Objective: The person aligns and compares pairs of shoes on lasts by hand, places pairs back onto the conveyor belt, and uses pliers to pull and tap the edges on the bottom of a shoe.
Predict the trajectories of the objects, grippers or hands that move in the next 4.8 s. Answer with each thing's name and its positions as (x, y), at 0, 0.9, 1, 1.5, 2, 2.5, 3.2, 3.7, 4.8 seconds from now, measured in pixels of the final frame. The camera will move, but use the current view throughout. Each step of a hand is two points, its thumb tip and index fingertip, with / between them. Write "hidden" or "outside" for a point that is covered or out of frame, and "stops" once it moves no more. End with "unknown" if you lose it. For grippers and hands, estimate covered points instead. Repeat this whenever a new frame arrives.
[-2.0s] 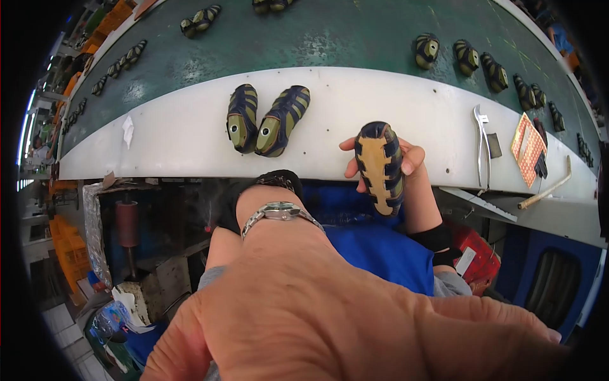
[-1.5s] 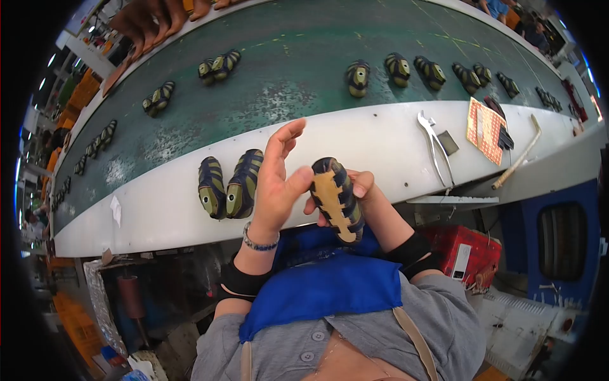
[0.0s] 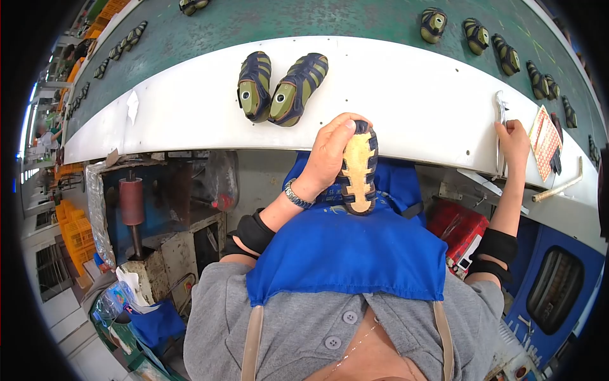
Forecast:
metal lasting pliers: (501, 122) (406, 152) (407, 156) (410, 161) (401, 163) (399, 169) (401, 172) (403, 177) (404, 169)
right hand: (498, 123)/(507, 125) (421, 177)/(402, 163) (422, 180)/(403, 166) (435, 181)/(417, 169) (405, 181)/(405, 186) (398, 182)/(393, 188) (401, 191)/(395, 194) (402, 195)/(403, 199) (410, 193)/(397, 184)

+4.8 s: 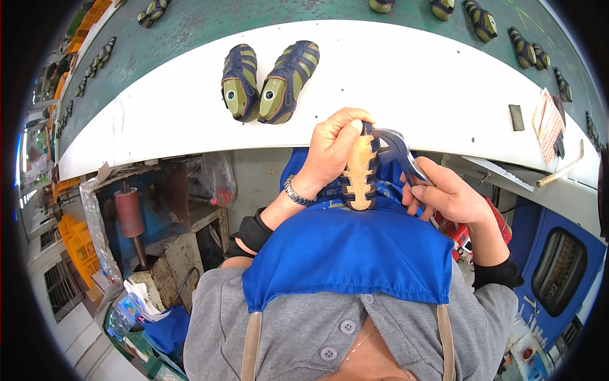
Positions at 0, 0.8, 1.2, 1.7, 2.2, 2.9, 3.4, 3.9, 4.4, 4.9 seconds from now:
metal lasting pliers: (411, 169) (407, 173) (408, 180) (410, 177) (425, 168) (423, 136) (407, 157) (406, 166) (400, 169) (398, 171)
left hand: (357, 125)/(372, 123) (359, 129)/(373, 131) (360, 135)/(373, 137) (370, 136)/(370, 130) (371, 142)/(362, 126) (374, 156)/(358, 111) (370, 159)/(364, 116) (364, 156)/(363, 113) (365, 160)/(367, 117) (362, 163)/(364, 128)
right hand: (417, 191)/(403, 181) (406, 191)/(402, 192) (406, 196)/(409, 198) (410, 196)/(421, 189) (424, 189)/(413, 176) (418, 162)/(424, 104) (410, 177)/(397, 142) (418, 183)/(399, 157) (396, 180)/(392, 178) (405, 188)/(396, 178)

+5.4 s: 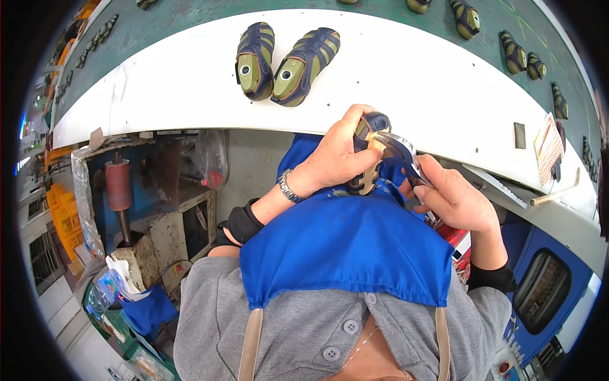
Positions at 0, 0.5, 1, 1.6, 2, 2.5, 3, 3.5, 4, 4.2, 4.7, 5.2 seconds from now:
navy and olive sandal on a last: (368, 155) (368, 158) (365, 159) (361, 165) stops
metal lasting pliers: (415, 171) (417, 172) (404, 170) (394, 172) (397, 172) (399, 167) (417, 170) (422, 143) (457, 126) (413, 141) (445, 138) (378, 133)
left hand: (382, 149)/(381, 121) (382, 155)/(380, 125) (368, 159)/(382, 128) (363, 154)/(376, 131) (358, 150)/(361, 130) (362, 131)/(368, 133) (366, 137)/(363, 125) (376, 169)/(363, 112) (373, 167)/(364, 117) (371, 171)/(364, 122) (371, 166)/(364, 116) (372, 166)/(363, 119)
right hand: (420, 188)/(411, 175) (424, 190)/(410, 174) (395, 185)/(400, 181) (384, 189)/(392, 178) (393, 189)/(408, 181) (406, 188)/(413, 175) (418, 181)/(409, 173) (429, 159)/(430, 100) (428, 145)/(445, 91) (416, 157)/(411, 105) (421, 154)/(431, 104) (402, 157)/(380, 115)

